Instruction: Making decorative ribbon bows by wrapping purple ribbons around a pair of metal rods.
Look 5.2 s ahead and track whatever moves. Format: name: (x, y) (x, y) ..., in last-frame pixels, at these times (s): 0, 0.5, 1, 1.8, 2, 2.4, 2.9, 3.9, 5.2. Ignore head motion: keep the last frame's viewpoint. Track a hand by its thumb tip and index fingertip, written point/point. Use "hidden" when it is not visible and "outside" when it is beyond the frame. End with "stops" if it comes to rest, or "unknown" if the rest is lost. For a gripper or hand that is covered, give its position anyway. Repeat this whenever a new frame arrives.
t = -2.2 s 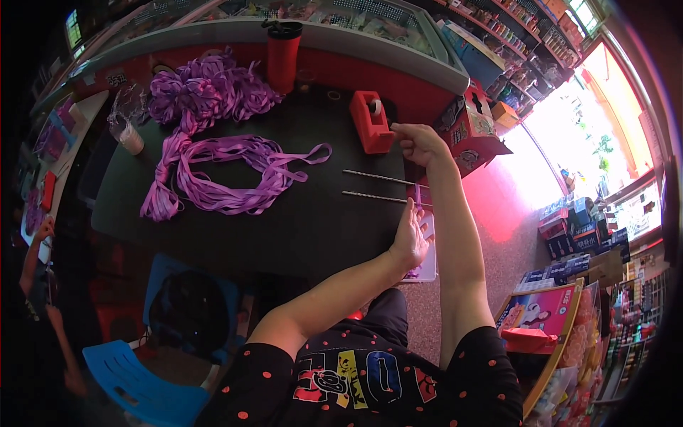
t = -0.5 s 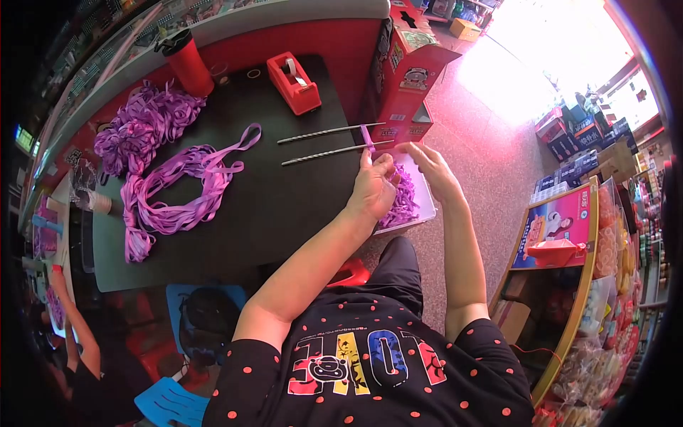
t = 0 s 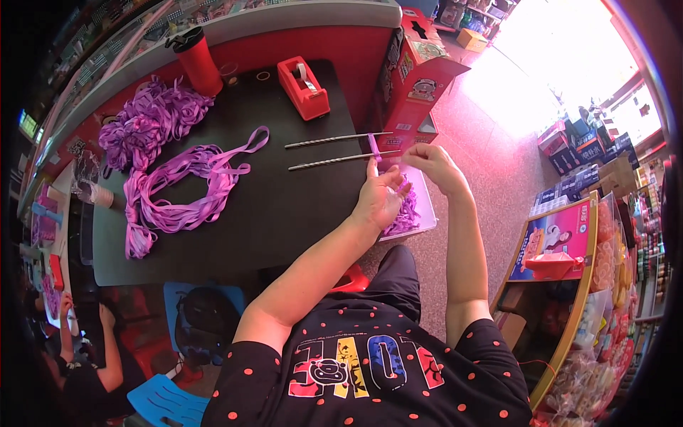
right hand: (406, 158)/(407, 159) (374, 138)/(380, 145) (374, 142)/(380, 146) (377, 139)/(381, 143) (390, 141)/(381, 144) (378, 151)/(362, 145) (378, 147)/(371, 147) (384, 141)/(380, 145) (373, 145)/(370, 144)

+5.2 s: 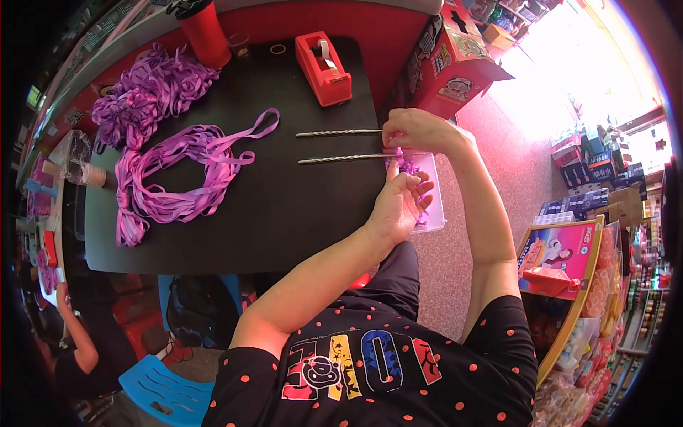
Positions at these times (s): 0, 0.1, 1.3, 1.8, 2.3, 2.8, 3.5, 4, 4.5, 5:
purple ribbon: (255, 129) (255, 129) (255, 129) (255, 129) (254, 131) (433, 264) (436, 170) (391, 126) (385, 139) (385, 145)
left hand: (417, 179)/(398, 157) (416, 178)/(403, 156) (397, 214)/(416, 199) (245, 172)/(243, 156) (247, 165)/(246, 154) (450, 241)/(436, 252) (453, 164)/(455, 162) (394, 114)/(403, 115) (390, 131)/(391, 127) (391, 131)/(389, 129)
right hand: (395, 141)/(391, 139) (398, 143)/(393, 142) (394, 135)/(391, 130) (434, 149)/(433, 138) (438, 223)/(437, 214) (465, 238)/(453, 221) (463, 188)/(463, 183) (404, 143)/(395, 140) (394, 143)/(386, 138) (391, 141)/(390, 129)

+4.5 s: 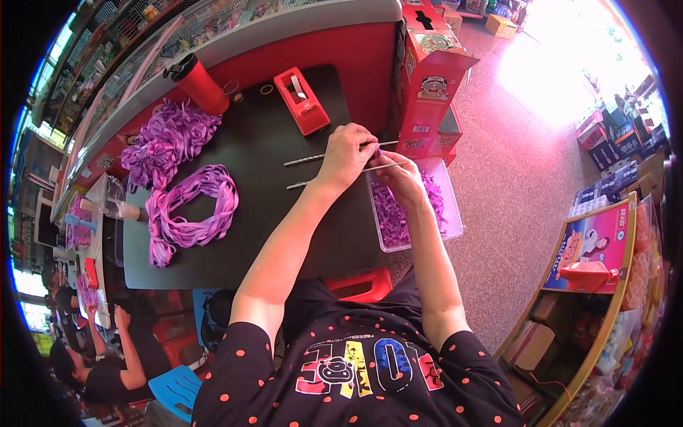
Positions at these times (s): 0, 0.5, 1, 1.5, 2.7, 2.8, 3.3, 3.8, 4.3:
purple ribbon: (377, 154) (378, 159) (383, 168) (375, 174) (382, 203) (385, 209) (386, 218) (387, 221) (370, 100)
right hand: (383, 156)/(376, 153) (381, 155)/(380, 143) (391, 189)/(392, 186) (387, 199)/(385, 198) (387, 270)/(390, 264) (391, 282)/(393, 277) (395, 294)/(398, 283) (413, 306)/(413, 295) (386, 17)/(371, 18)

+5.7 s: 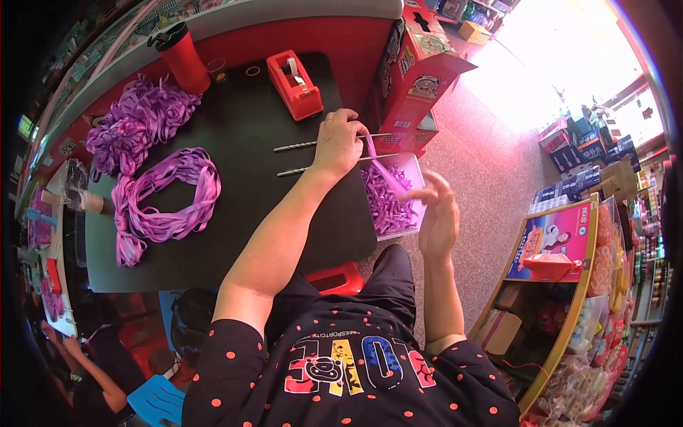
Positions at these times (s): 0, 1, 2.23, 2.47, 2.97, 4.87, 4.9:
purple ribbon: (384, 171) (370, 152) (372, 147) (371, 147) (375, 145) (372, 150) (372, 151)
piece of clear tape: hidden hidden hidden hidden (305, 77) (398, 166) (399, 167)
left hand: (356, 140)/(364, 135) (355, 135)/(360, 127) (352, 150)/(381, 150) (351, 153)/(380, 150) (360, 152)/(384, 148) (392, 163)/(382, 153) (392, 164)/(381, 154)
right hand: (452, 191)/(425, 170) (403, 166)/(380, 168) (427, 141)/(414, 135) (355, 79)/(350, 76) (309, 75)/(314, 80) (402, 142)/(401, 169) (404, 142)/(401, 169)

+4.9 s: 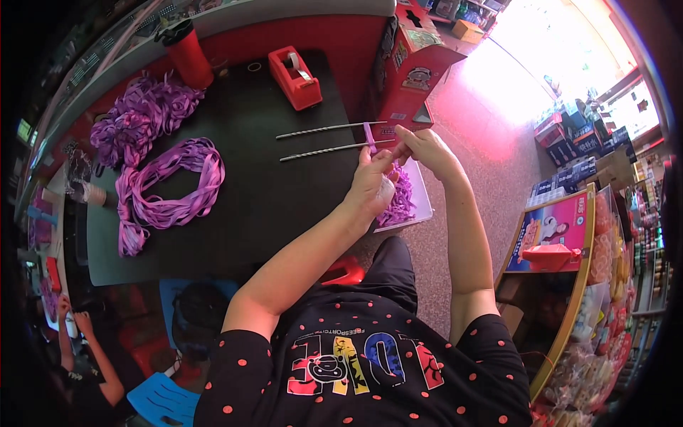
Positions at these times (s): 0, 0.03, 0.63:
right hand: (398, 128)/(398, 155) (400, 129)/(398, 155) (406, 157)/(403, 153)

